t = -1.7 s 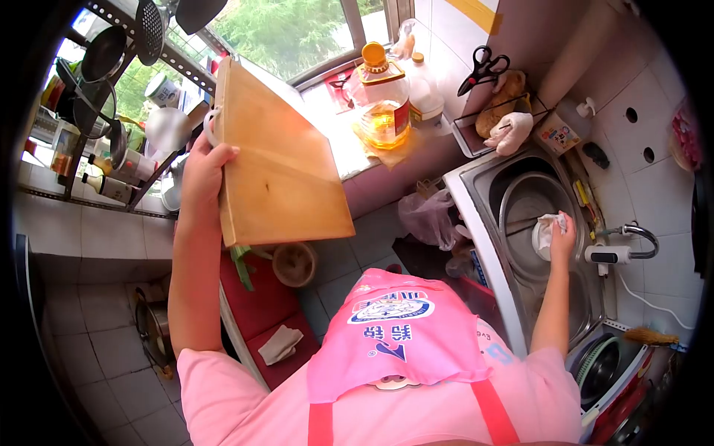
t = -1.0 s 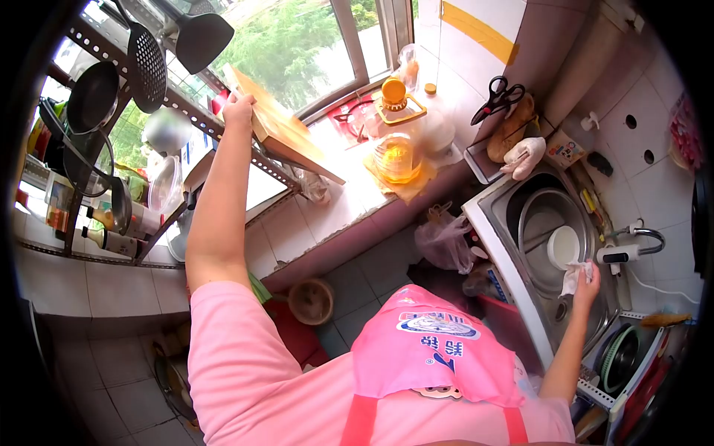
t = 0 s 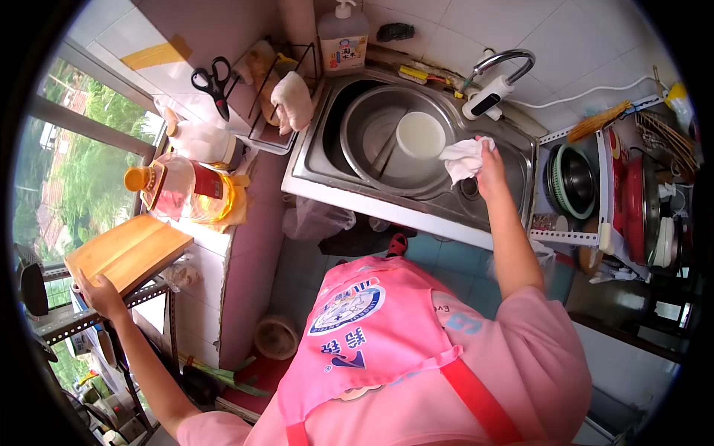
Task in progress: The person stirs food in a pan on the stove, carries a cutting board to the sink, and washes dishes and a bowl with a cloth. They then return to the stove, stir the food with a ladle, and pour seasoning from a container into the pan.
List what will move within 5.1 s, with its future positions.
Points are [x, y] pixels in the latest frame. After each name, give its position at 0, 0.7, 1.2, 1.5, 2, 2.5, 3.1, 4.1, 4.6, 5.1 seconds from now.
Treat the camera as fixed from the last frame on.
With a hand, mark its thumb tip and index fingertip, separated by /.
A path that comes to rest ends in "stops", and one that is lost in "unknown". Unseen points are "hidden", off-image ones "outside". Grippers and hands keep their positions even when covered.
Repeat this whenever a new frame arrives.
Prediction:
white dishcloth: [464, 158] [407, 58] [374, 63] [401, 78] [411, 66] [378, 27] [366, 21] [484, 158] [488, 166] [430, 132]
left hand: [94, 276]/[77, 268] [340, 66]/[330, 51] [367, 51]/[371, 50] [408, 30]/[416, 30] [385, 23]/[379, 2] [331, 5]/outside [344, 10]/outside [417, 149]/[414, 161] [406, 147]/[401, 137] [399, 133]/[388, 108]
right hand: [485, 141]/[475, 137] [422, 46]/[410, 40] [428, 90]/[425, 88] [431, 97]/[417, 99] [423, 54]/[407, 51] [390, 10]/[371, 8] [382, 7]/[363, 2] [498, 148]/[481, 142] [501, 156]/[483, 150] [430, 132]/[431, 118]

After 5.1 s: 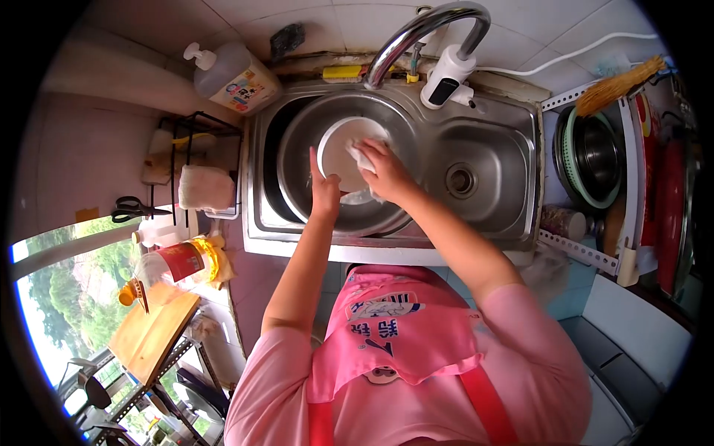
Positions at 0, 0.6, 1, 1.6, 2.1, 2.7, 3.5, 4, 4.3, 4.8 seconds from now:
white dishcloth: [363, 167] [337, 183] [346, 184] [368, 179] [377, 211] [364, 192] [347, 168] [379, 174] [367, 181] [347, 177]
white ceramic bowl: [349, 154] [333, 143] [342, 139] [345, 158] [348, 189] [299, 176] [326, 159] [342, 142] [341, 128] [318, 147]
left hand: [331, 171]/[308, 146] [319, 166]/[312, 154] [323, 164]/[324, 149] [324, 171]/[329, 155] [344, 215]/[344, 191] [303, 190]/[306, 186] [335, 176]/[341, 173] [324, 165]/[331, 160] [342, 176]/[341, 160] [298, 144]/[313, 134]
right hand: [362, 167]/[360, 146] [333, 188]/[328, 182] [350, 186]/[338, 178] [368, 188]/[357, 183] [380, 211]/[374, 206] [349, 178]/[348, 167] [336, 130]/[329, 129] [375, 113]/[358, 118] [371, 125]/[351, 124] [346, 148]/[357, 131]

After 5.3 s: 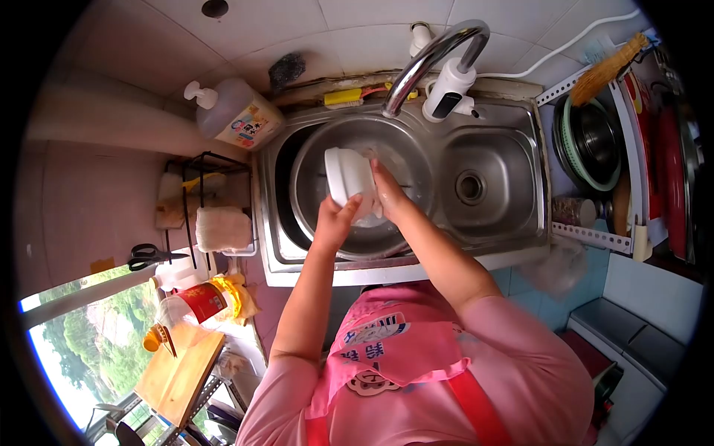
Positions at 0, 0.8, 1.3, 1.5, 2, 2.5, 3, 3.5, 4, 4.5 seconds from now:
white dishcloth: [374, 198] [414, 179] [358, 217] [385, 193] [395, 193] stops
white ceramic bowl: [349, 181] [358, 191] [353, 187] [334, 191] [367, 156] [367, 145] [373, 155] [387, 157] [368, 158] [369, 165]
left hand: [359, 198]/[358, 188] [338, 203]/[346, 190] [337, 196]/[326, 183] [332, 199]/[302, 181] [335, 170]/[340, 160] [347, 155]/[333, 139] [348, 164]/[337, 149] [362, 169]/[346, 152] [334, 165]/[334, 147] [351, 183]/[349, 157]
right hand: [374, 158]/[354, 162] [400, 170]/[405, 171] [350, 217]/[343, 213] [380, 203]/[374, 192] [454, 156]/[452, 143] [365, 183]/[363, 170] [357, 171]/[353, 169] [363, 158]/[360, 150] [340, 200]/[345, 191] [384, 195]/[375, 188]

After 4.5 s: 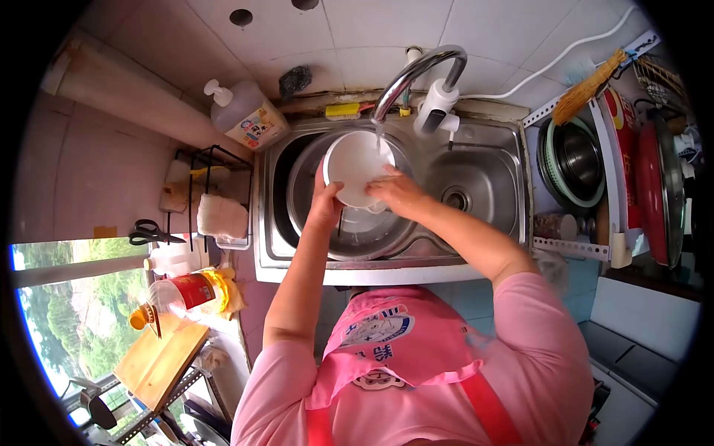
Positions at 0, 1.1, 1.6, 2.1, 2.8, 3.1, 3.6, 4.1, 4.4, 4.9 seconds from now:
white ceramic bowl: [359, 168] [359, 178] [374, 165] [371, 148] [377, 176] [378, 179] [366, 145] [381, 179] [372, 179] [359, 171]
left hand: [342, 181]/[342, 160] [366, 182]/[364, 178] [371, 134]/[369, 125] [385, 180]/[379, 154] [380, 137]/[379, 136] [396, 145]/[401, 136] [343, 164]/[362, 152] [361, 177]/[352, 164] [347, 173]/[348, 166] [337, 172]/[331, 163]
right hand: [370, 196]/[363, 189] [345, 155]/[354, 149] [379, 145]/[380, 154] [407, 129]/[393, 131] [398, 144]/[387, 143] [402, 140]/[389, 140] [366, 139]/[369, 135] [374, 160]/[373, 161] [366, 173]/[367, 176] [360, 192]/[360, 186]

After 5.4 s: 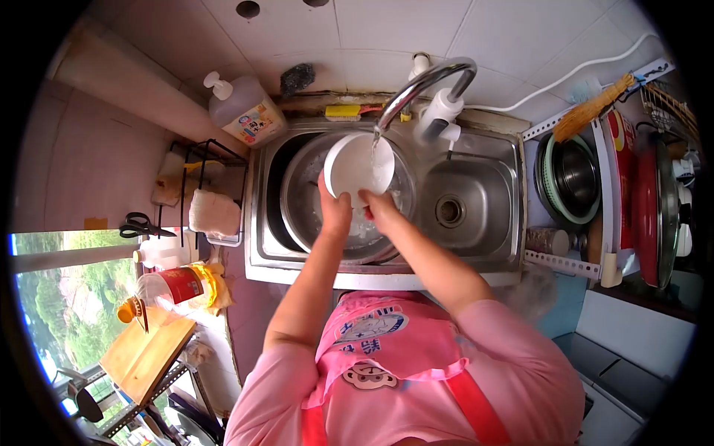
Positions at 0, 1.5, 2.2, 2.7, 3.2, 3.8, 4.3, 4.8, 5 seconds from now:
white ceramic bowl: [359, 168] [360, 182] [359, 179] [356, 175] [364, 177] [362, 174] [360, 183] [360, 164] [367, 152]
left hand: [346, 197]/[332, 169] [335, 185]/[335, 178] [341, 184]/[331, 180] [342, 197]/[328, 167] [348, 195]/[347, 171] [374, 214]/[371, 205] [362, 185]/[362, 182] [378, 146]/[368, 132] [383, 174]/[381, 149]
right hand: [361, 191]/[360, 193] [365, 187]/[366, 180] [358, 180]/[355, 171] [375, 182]/[380, 179] [384, 176]/[389, 171] [390, 167]/[395, 159] [346, 173]/[351, 167] [390, 138]/[381, 147] [398, 137]/[390, 137]

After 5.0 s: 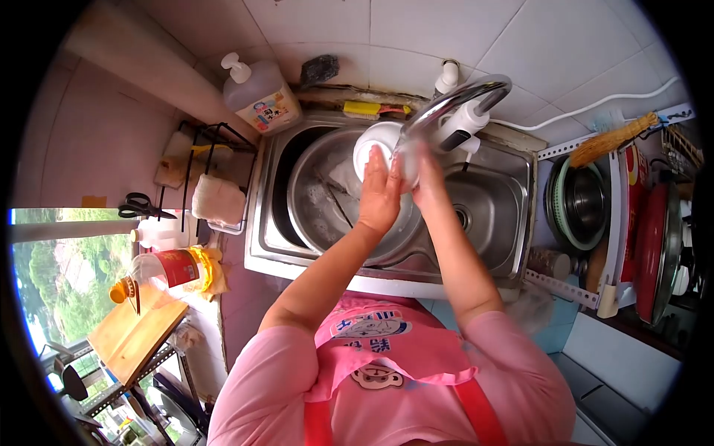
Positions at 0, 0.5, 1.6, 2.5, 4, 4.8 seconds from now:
white ceramic bowl: [385, 155] [379, 151] [376, 157] [382, 157] [383, 155] [398, 180]
left hand: [400, 181]/[401, 155] [414, 165]/[412, 136] [352, 162]/[356, 161] [371, 171]/[371, 162] [366, 171]/[362, 162] [365, 199]/[366, 178]
right hand: [419, 143]/[410, 142] [419, 138]/[408, 136] [368, 198]/[371, 196] [402, 174]/[404, 170] [500, 164]/[486, 165] [414, 207]/[400, 201]

